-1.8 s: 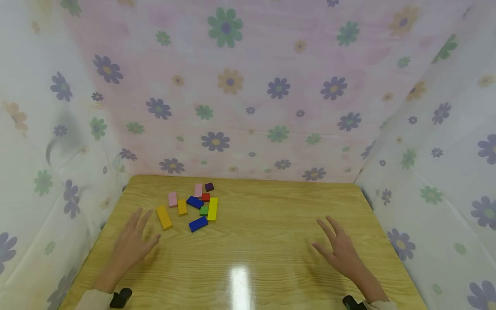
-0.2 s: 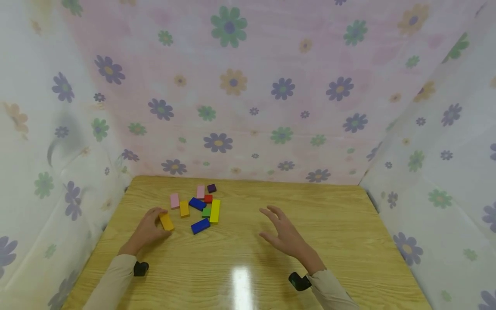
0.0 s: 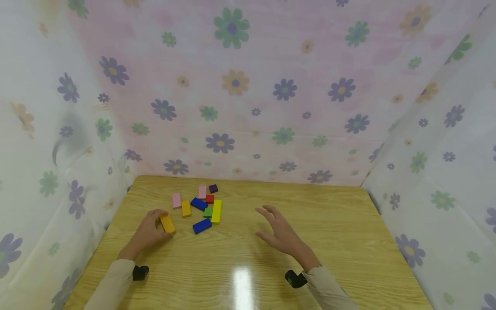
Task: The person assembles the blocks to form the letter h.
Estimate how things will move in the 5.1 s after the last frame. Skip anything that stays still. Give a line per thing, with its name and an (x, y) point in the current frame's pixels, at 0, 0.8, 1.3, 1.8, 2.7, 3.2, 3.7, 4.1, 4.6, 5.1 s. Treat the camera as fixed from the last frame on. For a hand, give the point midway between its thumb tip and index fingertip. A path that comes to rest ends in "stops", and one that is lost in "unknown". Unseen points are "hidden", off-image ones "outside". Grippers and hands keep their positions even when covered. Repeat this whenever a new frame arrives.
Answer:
long orange block: (167, 224) (176, 230) (186, 239) (200, 249) (218, 266) (224, 276) (222, 279) (219, 278) stops
left hand: (174, 225) (183, 234) (194, 243) (207, 254) (227, 272) (232, 281) (231, 285) (227, 285) (225, 288) (222, 287)
right hand: (260, 222) (245, 216) (236, 212) (229, 211) (219, 213) (217, 214) (217, 215) (218, 216) (219, 215) (224, 214)

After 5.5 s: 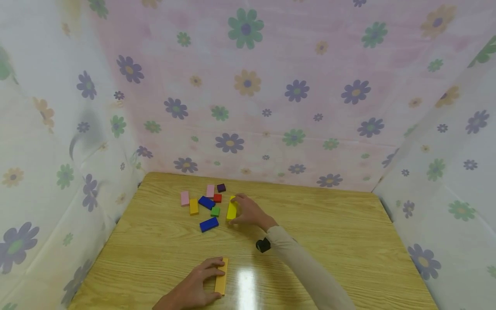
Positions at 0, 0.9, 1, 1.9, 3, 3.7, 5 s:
long yellow block: (232, 208) (234, 216) (234, 217) (228, 234) (225, 241) stops
right hand: (234, 213) (236, 221) (236, 223) (230, 241) (226, 249) (227, 249) (242, 226)

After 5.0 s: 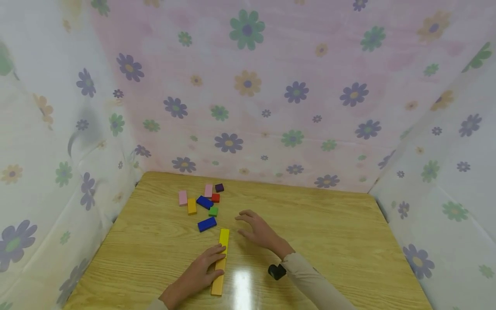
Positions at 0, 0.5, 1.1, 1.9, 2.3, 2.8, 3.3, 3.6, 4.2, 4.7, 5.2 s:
blue block: (207, 224) (207, 224) (207, 224) (207, 224) (206, 223) (209, 222) (213, 222) (215, 223) (214, 222) (218, 213) (222, 213)
right hand: (241, 226) (233, 221) (222, 215) (209, 223) (209, 223) (213, 223) (213, 224) (214, 226) (216, 224) (219, 216) (224, 217)

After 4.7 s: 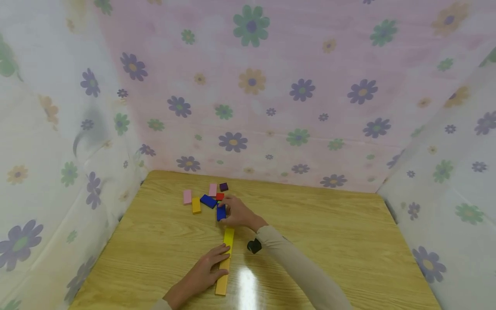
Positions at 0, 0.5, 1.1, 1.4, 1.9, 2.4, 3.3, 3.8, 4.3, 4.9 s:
blue block: (222, 213) (226, 212) (230, 217) stops
right hand: (223, 216) (228, 217) (232, 221) (233, 222) (233, 224) (234, 223) (234, 222) (234, 220) (233, 211) (218, 202)

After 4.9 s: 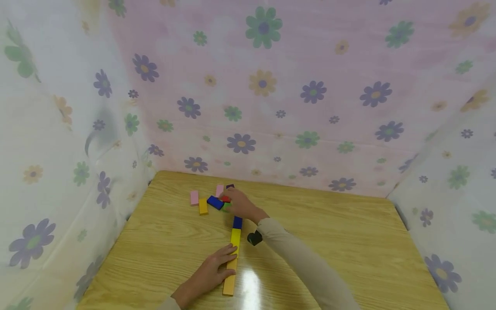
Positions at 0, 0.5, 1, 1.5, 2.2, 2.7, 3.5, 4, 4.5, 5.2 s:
blue block: (215, 203) (214, 201) (212, 205) (212, 205) (213, 202) (218, 195) (233, 198) (237, 203) (240, 206) (240, 207)
right hand: (226, 204) (215, 202) (214, 208) (215, 206) (214, 203) (219, 197) (235, 201) (239, 204) (242, 207) (242, 209)

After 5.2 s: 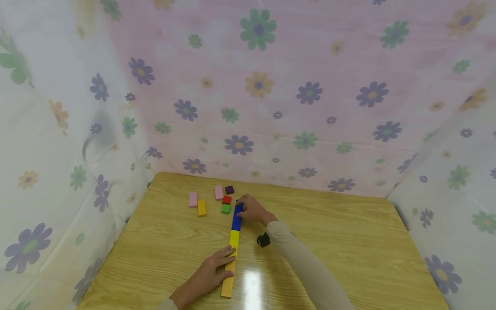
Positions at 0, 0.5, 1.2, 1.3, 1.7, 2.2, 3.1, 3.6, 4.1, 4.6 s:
pink block: (219, 193) (219, 193) (219, 193) (219, 193) (219, 193) (219, 193) hidden hidden (211, 202) (214, 198)
right hand: (240, 210) (241, 212) (241, 212) (241, 211) (239, 200) (227, 195) (214, 196) (214, 195) (213, 199) (216, 199)

